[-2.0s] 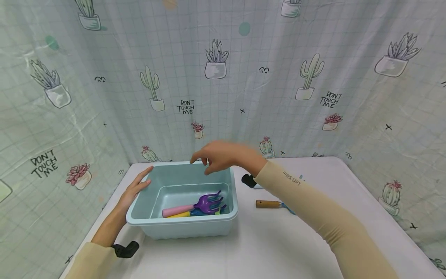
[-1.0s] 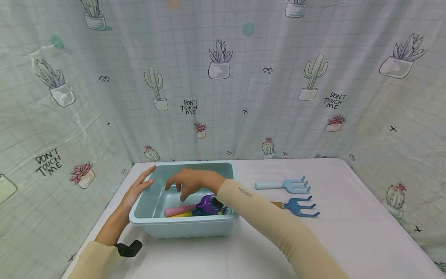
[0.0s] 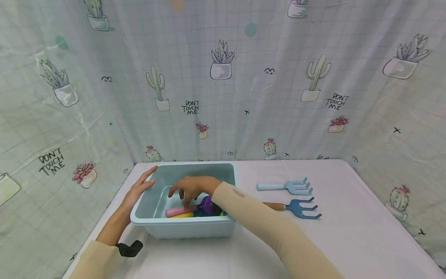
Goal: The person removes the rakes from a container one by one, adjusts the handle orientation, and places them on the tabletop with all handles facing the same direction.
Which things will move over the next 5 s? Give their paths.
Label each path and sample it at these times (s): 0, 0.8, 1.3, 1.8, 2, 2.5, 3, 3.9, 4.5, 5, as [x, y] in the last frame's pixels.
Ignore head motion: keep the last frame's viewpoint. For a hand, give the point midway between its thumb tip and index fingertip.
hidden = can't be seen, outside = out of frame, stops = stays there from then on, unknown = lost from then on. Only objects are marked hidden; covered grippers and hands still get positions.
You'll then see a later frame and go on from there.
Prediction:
purple rake with pink handle: [198, 207] [198, 205] [199, 204] [197, 200] [197, 199] [197, 198] [196, 197] [194, 194] [194, 189] [198, 177]
right hand: [174, 204] [181, 208] [182, 206] [179, 200] [178, 198] [176, 198] [174, 197] [171, 193] [170, 187] [173, 175]

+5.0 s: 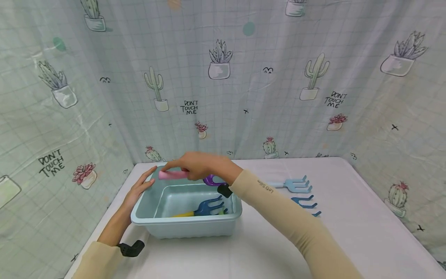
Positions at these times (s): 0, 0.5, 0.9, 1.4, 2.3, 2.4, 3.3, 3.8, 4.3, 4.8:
purple rake with pink handle: [198, 177] [211, 166] [235, 164] [269, 174] [294, 211] [296, 215] [298, 228] stops
right hand: [173, 175] [186, 165] [208, 161] [242, 174] [269, 208] [270, 211] [273, 226] [274, 226] [268, 216] [257, 198]

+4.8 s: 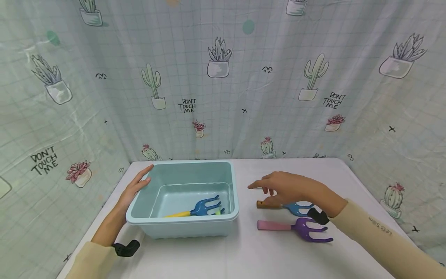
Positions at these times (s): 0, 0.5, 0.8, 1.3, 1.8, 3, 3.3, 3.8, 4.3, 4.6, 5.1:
blue rake with yellow handle: [193, 212] [193, 212] [193, 212] [193, 212] [193, 212] [192, 212] [193, 207] [193, 205] [194, 203] [194, 200] [194, 195]
right hand: [255, 198] [229, 181] [211, 173] [184, 175] [173, 192] [181, 218] [185, 209] [174, 207] [174, 203] [172, 199] [171, 194]

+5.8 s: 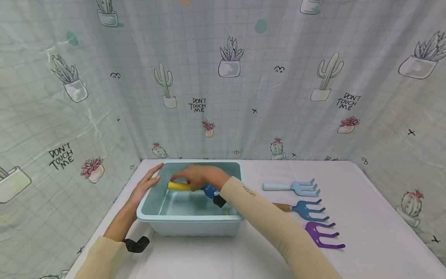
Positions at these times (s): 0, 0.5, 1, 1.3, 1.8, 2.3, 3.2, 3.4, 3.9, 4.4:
blue rake with yellow handle: [201, 188] [201, 184] [206, 175] [209, 169] [226, 159] [255, 154] [311, 158] [322, 160] [350, 172] [360, 182]
right hand: [179, 186] [178, 180] [182, 172] [184, 165] [200, 156] [228, 149] [287, 158] [297, 161] [324, 173] [338, 184]

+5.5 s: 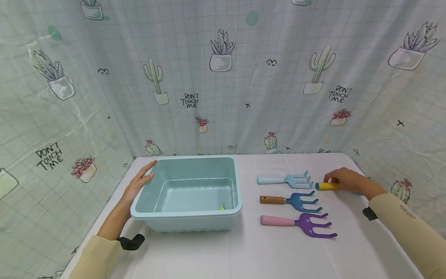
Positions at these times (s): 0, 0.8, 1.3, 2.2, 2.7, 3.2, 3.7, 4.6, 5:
right hand: [329, 187] [327, 179] [313, 166] [262, 151] [224, 156] [194, 172] [181, 190] [181, 208] [191, 212]

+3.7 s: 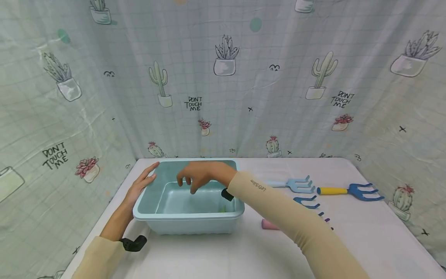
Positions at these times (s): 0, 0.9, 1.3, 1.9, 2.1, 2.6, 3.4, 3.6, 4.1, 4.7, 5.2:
green rake with wooden handle: [224, 210] hidden hidden hidden hidden hidden [205, 207] [205, 206] [204, 196] [202, 194] [201, 186]
right hand: [183, 191] [182, 209] [192, 213] [193, 213] [192, 215] [192, 217] [190, 206] [193, 207] [188, 199] [186, 195] [185, 188]

